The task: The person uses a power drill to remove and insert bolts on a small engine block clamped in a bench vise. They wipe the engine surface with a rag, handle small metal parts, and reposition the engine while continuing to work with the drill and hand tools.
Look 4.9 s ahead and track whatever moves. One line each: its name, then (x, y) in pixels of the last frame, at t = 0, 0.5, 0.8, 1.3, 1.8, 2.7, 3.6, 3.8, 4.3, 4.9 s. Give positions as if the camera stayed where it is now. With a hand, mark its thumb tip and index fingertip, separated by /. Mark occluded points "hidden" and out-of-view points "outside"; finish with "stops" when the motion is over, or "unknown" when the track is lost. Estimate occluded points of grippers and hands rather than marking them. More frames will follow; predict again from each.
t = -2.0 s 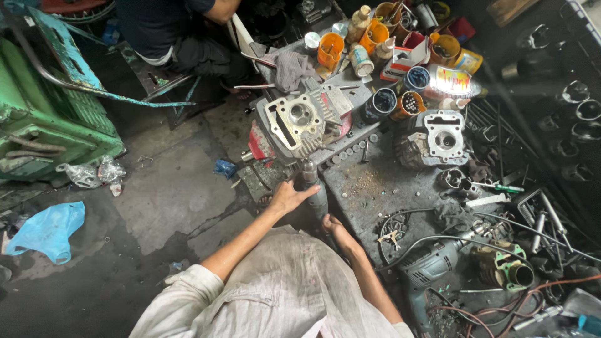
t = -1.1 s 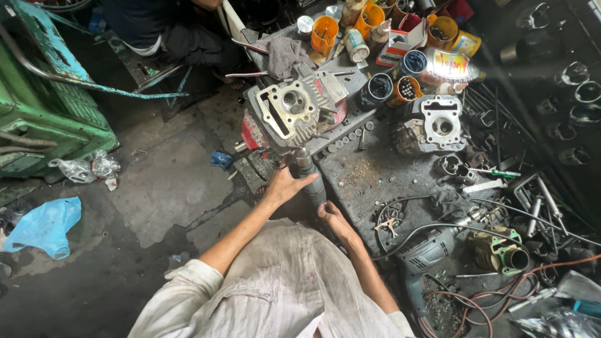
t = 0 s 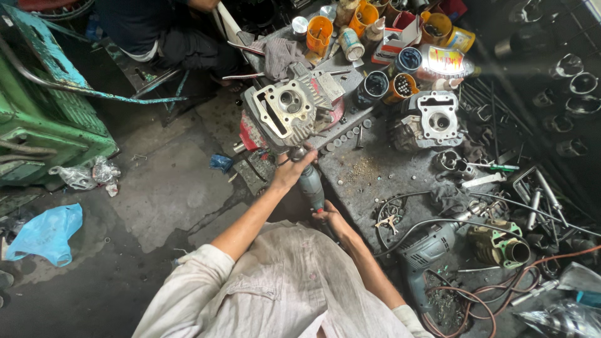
left hand: (314, 154)/(310, 148) (312, 143)/(313, 148) (310, 144)/(312, 145) (309, 145)/(307, 144) (312, 143)/(311, 147) (314, 141)/(311, 144) (308, 140)/(313, 148) (311, 138)/(311, 150) (311, 141)/(316, 146) (308, 141)/(313, 140)
right hand: (315, 215)/(313, 204) (315, 215)/(313, 201) (310, 213)/(318, 198) (308, 209)/(324, 207) (316, 207)/(317, 195) (315, 207)/(317, 195) (316, 207)/(318, 194) (317, 207)/(317, 195) (317, 204)/(316, 197) (317, 203)/(322, 193)

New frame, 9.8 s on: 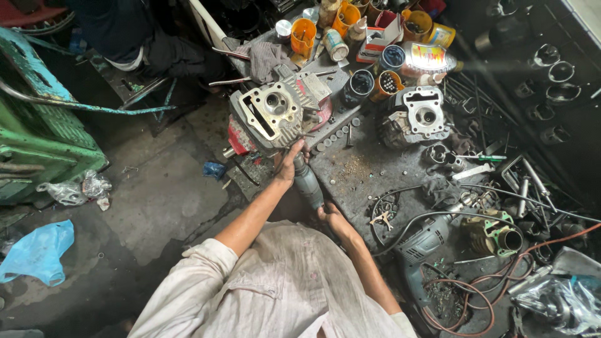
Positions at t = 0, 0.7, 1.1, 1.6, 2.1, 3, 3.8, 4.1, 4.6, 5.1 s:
right hand: (318, 209)/(324, 201) (317, 209)/(321, 202) (314, 208)/(317, 201) (315, 208)/(319, 201) (315, 206)/(317, 200) (316, 206)/(320, 199) (318, 208)/(323, 201) (318, 209)/(323, 201) (319, 211)/(324, 203) (320, 200)/(307, 218)

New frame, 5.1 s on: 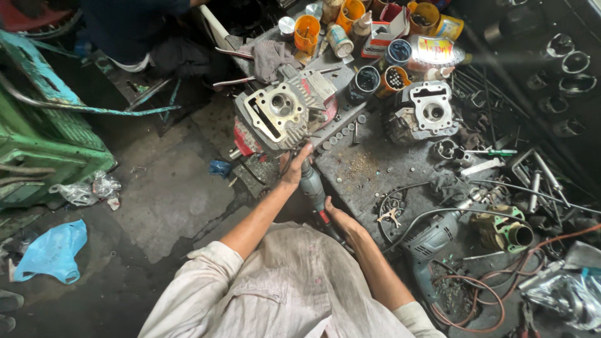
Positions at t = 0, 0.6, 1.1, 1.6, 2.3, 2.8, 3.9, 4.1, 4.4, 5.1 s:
grey power drill with red trigger: (313, 189) (311, 186) (312, 185) (314, 184) (314, 186) (313, 188) (332, 211) (338, 210) (362, 195) (384, 183)
left hand: (309, 146)/(308, 143) (305, 146)/(306, 145) (306, 145)/(308, 145) (308, 143)/(310, 145) (307, 146)/(309, 148) (305, 149)/(309, 149) (333, 186)/(339, 159) (322, 188)/(335, 165) (290, 204)/(302, 197) (282, 211)/(284, 204)
right hand: (326, 196)/(313, 214) (321, 208)/(316, 210) (323, 208)/(325, 206) (324, 208)/(330, 205) (323, 211)/(330, 206) (323, 214)/(323, 209) (321, 247)/(330, 232) (319, 250)/(325, 234) (334, 234)/(349, 228) (301, 182)/(302, 171)

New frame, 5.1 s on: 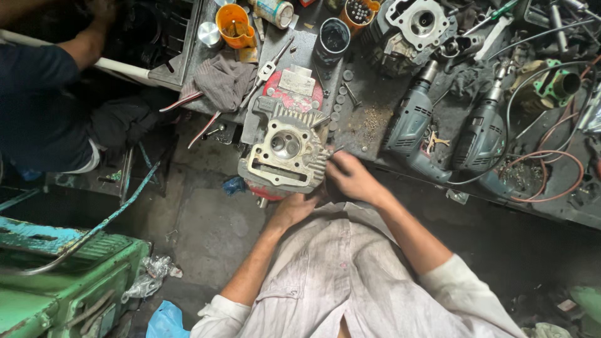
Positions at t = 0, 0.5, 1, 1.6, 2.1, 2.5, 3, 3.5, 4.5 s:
dark brown rag: (470, 19) (470, 19) (470, 19) (470, 19) (470, 19) (470, 19) (470, 19) (432, 6) (494, 124)
left hand: (321, 194)/(317, 185) (321, 205)/(324, 199) (308, 211)/(305, 216) (273, 192)/(278, 176) (263, 155)/(268, 131) (256, 146)/(254, 124) (246, 157)/(247, 136) (214, 227)/(226, 210) (290, 212)/(293, 187)
right hand: (324, 165)/(317, 153) (315, 166)/(306, 160) (369, 159)/(364, 157) (312, 157)/(297, 160) (311, 149)/(290, 146) (307, 142)/(289, 138) (287, 139)/(271, 134) (438, 16)/(433, 5) (509, 126)/(494, 107)

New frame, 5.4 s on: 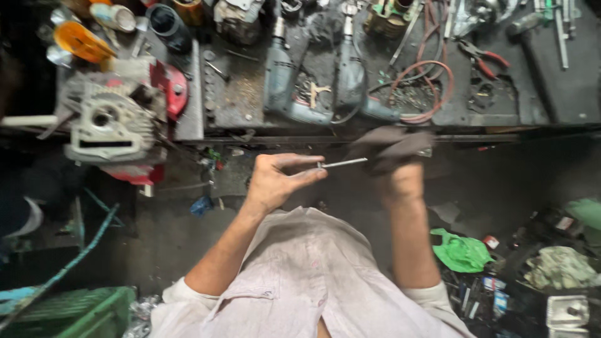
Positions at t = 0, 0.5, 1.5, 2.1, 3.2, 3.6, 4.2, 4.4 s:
steel engine valve: (340, 163) (354, 194) hidden hidden (308, 168) (271, 156) (179, 75) (153, 52)
dark brown rag: (393, 150) (395, 177) (404, 201) (333, 293) (330, 147) (287, 149) (239, 94) (257, 93)
left hand: (321, 173)/(318, 158) (340, 208)/(336, 191) (315, 256)/(314, 242) (300, 314)/(299, 306) (299, 207)/(293, 192) (287, 169)/(267, 170) (186, 110)/(182, 107) (159, 58)/(147, 46)
right hand: (378, 145)/(366, 142) (365, 178)/(360, 180) (434, 153)/(422, 180) (366, 232)/(349, 229) (329, 143)/(332, 126) (294, 152)/(290, 136) (288, 74)/(269, 73) (324, 66)/(287, 64)

